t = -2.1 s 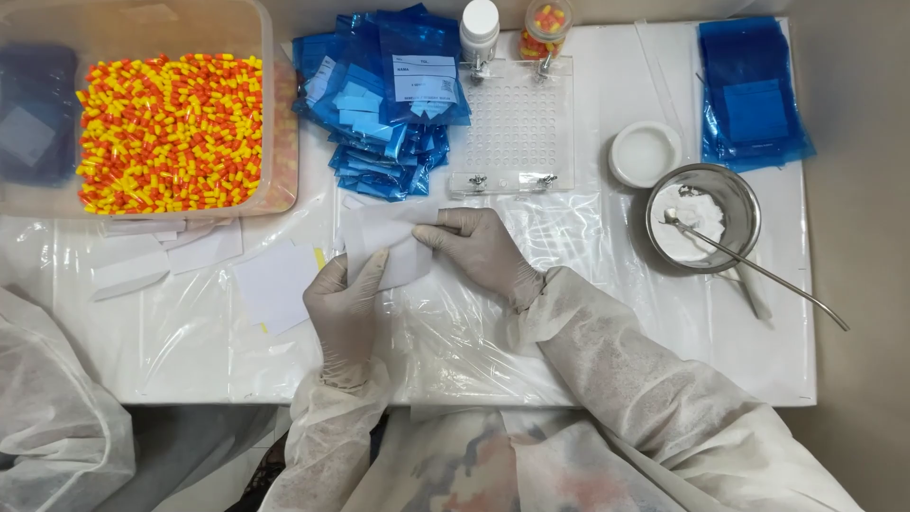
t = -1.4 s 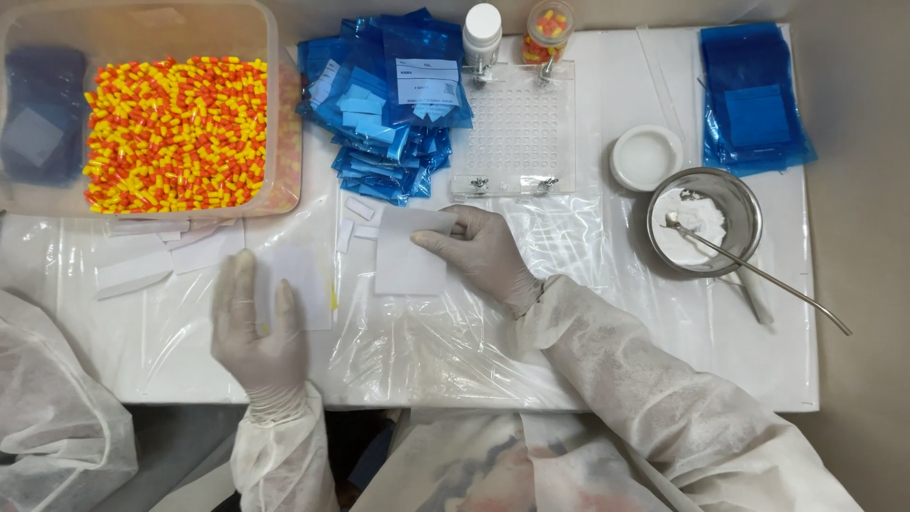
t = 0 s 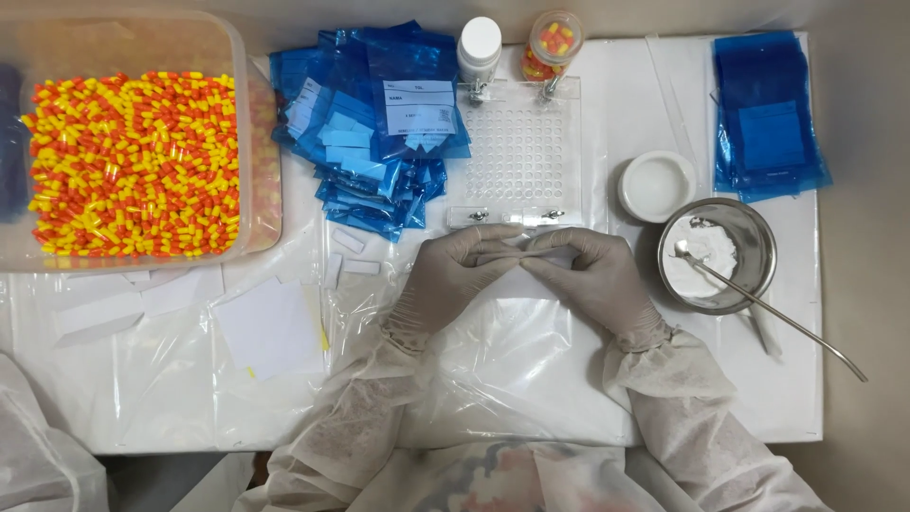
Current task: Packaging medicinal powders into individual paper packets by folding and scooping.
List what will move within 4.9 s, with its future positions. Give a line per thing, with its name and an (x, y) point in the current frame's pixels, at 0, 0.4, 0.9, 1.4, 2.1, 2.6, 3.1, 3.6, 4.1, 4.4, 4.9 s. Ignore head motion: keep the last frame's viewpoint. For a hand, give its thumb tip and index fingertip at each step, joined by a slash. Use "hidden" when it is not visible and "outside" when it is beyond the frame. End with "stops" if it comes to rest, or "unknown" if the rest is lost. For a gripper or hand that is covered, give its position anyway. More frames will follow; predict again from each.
left hand: (520, 258)/(525, 230) (502, 258)/(511, 247) (506, 265)/(513, 245) (510, 264)/(511, 250) (498, 254)/(500, 247) (496, 262)/(498, 250) (500, 259)/(503, 251) (490, 262)/(496, 252) (508, 262)/(507, 251) (473, 249)/(474, 241) (516, 259)/(517, 251)
right hand: (521, 264)/(523, 245) (536, 262)/(530, 252) (533, 269)/(524, 266) (528, 312)/(522, 240) (528, 260)/(528, 255) (528, 257)/(526, 253) (522, 268)/(522, 254) (530, 254)/(525, 249) (528, 260)/(522, 251) (537, 255)/(532, 244) (525, 272)/(521, 249)

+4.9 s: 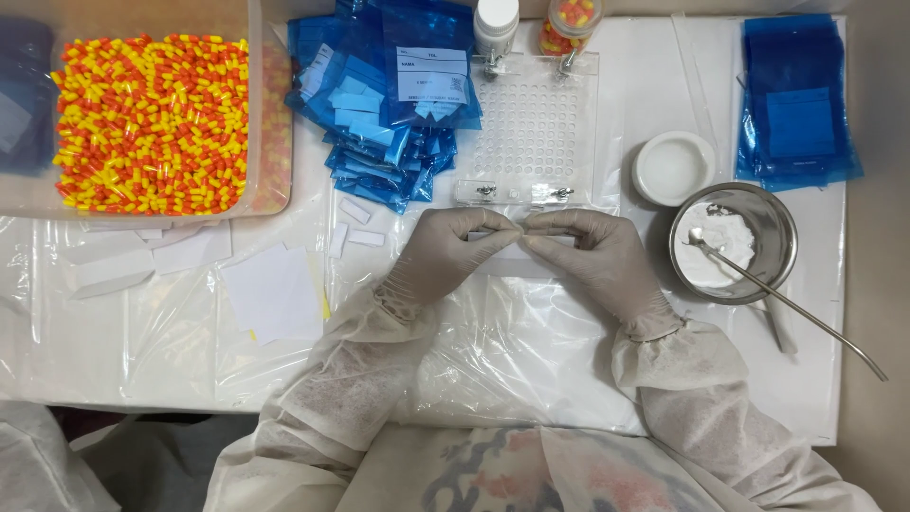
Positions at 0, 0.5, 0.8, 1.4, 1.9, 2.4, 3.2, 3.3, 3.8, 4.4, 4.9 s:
white paper sheet (powder wrapper): (518, 252) (499, 249) (515, 258) (517, 257) (508, 249) (512, 244) (519, 249) (519, 246) (512, 243) (513, 248) (513, 251)
left hand: (519, 228)/(521, 221) (491, 219)/(492, 211) (516, 232)/(513, 222) (519, 234)/(517, 225) (508, 227)/(505, 220) (461, 188)/(467, 198) (498, 218)/(500, 216) (493, 211)/(495, 214) (501, 217)/(501, 216) stops
right hand: (527, 241)/(525, 218) (537, 237)/(537, 233) (529, 240)/(529, 232) (533, 239)/(530, 236) (524, 233)/(523, 212) (539, 223)/(539, 221) (536, 230)/(536, 228) (540, 227)/(539, 224) (546, 219)/(541, 222) (533, 232)/(534, 225) (528, 237)/(531, 227)

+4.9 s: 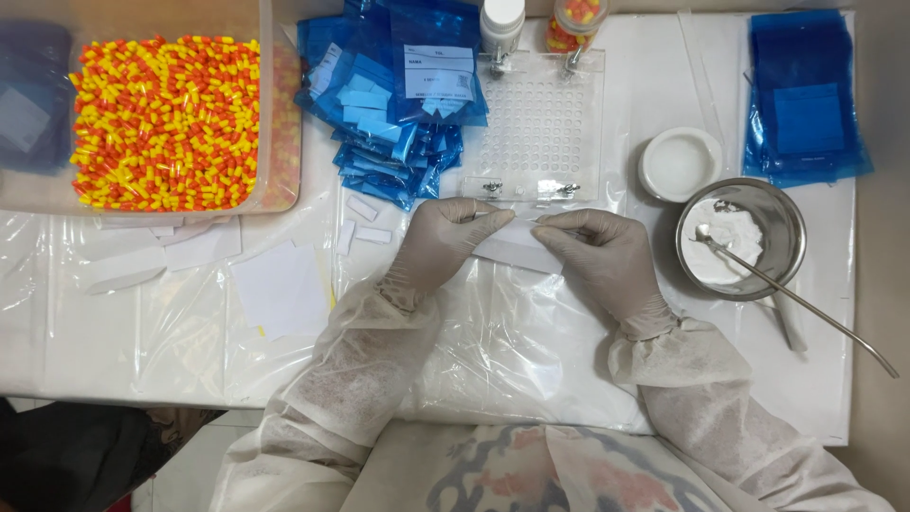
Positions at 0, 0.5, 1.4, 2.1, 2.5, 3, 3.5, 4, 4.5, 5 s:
white paper sheet (powder wrapper): (519, 245) (520, 245) (521, 253) (504, 223) (546, 269) (544, 259) (540, 259) (530, 238) (541, 241) (546, 237)
long metal spoon: (799, 299) (799, 299) (799, 299) (799, 299) (799, 299) (799, 299) (799, 299) (799, 299) (814, 296) (822, 308)
left hand: (510, 208)/(509, 211) (517, 213)/(517, 206) (527, 231)/(528, 223) (495, 203)/(498, 198) (546, 248)/(552, 236) (547, 281)/(557, 229) (531, 247)/(538, 224) (525, 214)/(528, 209) (527, 238)/(534, 213) (526, 224)/(534, 208)
right hand: (534, 231)/(538, 221) (534, 233)/(539, 221) (534, 235)/(533, 227) (588, 264)/(583, 256) (583, 283)/(590, 245) (583, 266)/(591, 230) (585, 262)/(594, 226) (648, 305)/(659, 282) (833, 300)/(806, 286) (833, 311)/(812, 300)

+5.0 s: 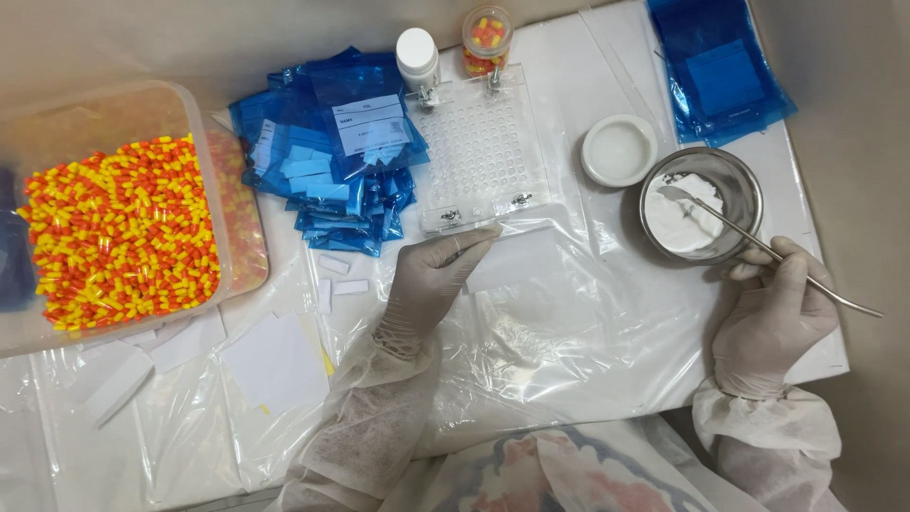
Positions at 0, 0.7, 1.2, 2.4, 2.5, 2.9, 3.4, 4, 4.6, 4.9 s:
white paper sheet (powder wrapper): (510, 256) (513, 254) (515, 253) (510, 248) (507, 248) (501, 258) (496, 264) (500, 272) (487, 266) (481, 262)
long metal spoon: (781, 257) (776, 255) (781, 259) (732, 240) (775, 242) (744, 265) stops
left hand: (489, 249)/(492, 231) (487, 247)/(492, 229) (488, 248)/(496, 230) (478, 243)/(497, 229) (479, 247)/(496, 232) (467, 245)/(492, 238) (489, 249)/(487, 235) (494, 254)/(491, 232) (473, 245)/(475, 233) (462, 234)/(462, 224)
right hand: (792, 257)/(771, 250) (794, 252)/(763, 248) (815, 261)/(777, 254) (771, 227)/(731, 231) (824, 238)/(777, 234) (768, 261)/(745, 255) (582, 291)/(586, 248) (494, 256)/(497, 239) (515, 231)/(509, 215) (507, 304)/(488, 233)

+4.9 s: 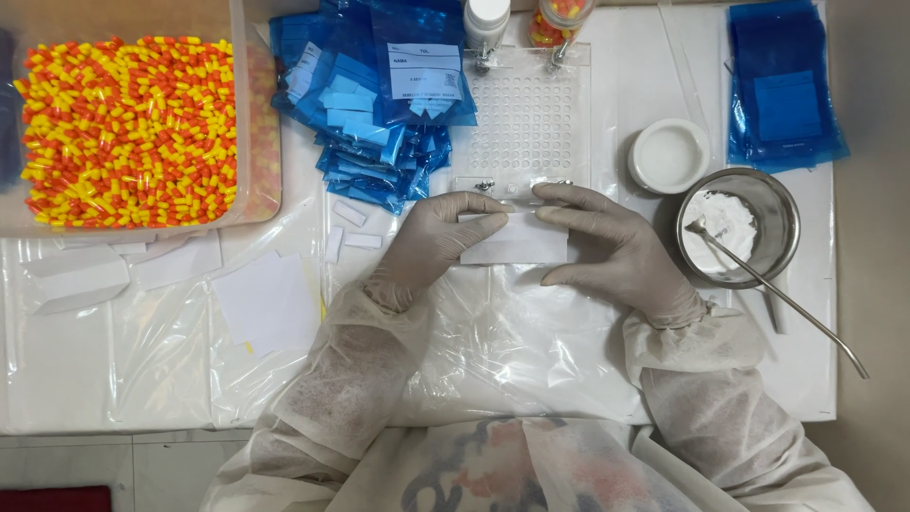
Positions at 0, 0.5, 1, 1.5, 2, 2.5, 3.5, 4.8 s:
white paper sheet (powder wrapper): (515, 239) (523, 241) (525, 232) (519, 229) (542, 225) (533, 231) (532, 234) (527, 236)
left hand: (499, 207)/(499, 197) (511, 224)/(518, 197) (516, 226)/(529, 209) (527, 236)/(530, 204) (521, 221)/(529, 200) (536, 236)/(538, 211) (528, 234)/(533, 220) (520, 232)/(527, 221)
right hand: (537, 286)/(535, 209) (525, 270)/(517, 240) (549, 222)/(546, 221) (549, 217)/(548, 220) (543, 226)/(552, 186) (541, 226)/(545, 215) (542, 224)/(542, 220) (557, 224)/(539, 208)

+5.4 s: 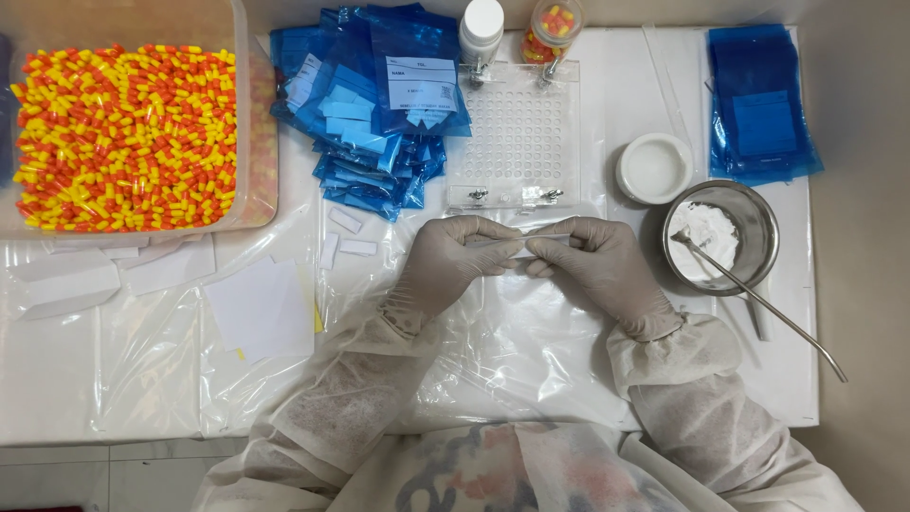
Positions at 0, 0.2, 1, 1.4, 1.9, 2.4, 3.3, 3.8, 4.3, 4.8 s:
white paper sheet (powder wrapper): (522, 247) (521, 246) (521, 235) (515, 234) (518, 231) (525, 226) (526, 223) (523, 226) (527, 228) (518, 227)
left hand: (523, 245)/(518, 234) (513, 244)/(520, 230) (523, 239)/(527, 205) (525, 239)/(521, 208) (499, 244)/(524, 203) (500, 215)/(507, 208) (502, 220)/(506, 205) (506, 228)/(511, 213) (512, 232)/(519, 217) (498, 226)/(502, 211)
right hand: (529, 250)/(526, 240) (532, 247)/(529, 238) (528, 236)/(524, 225) (524, 237)/(522, 226) (531, 230)/(527, 220) (535, 228)/(532, 213) (527, 225)/(530, 214) (528, 226)/(532, 221) (526, 233)/(535, 216) (542, 221)/(538, 211)

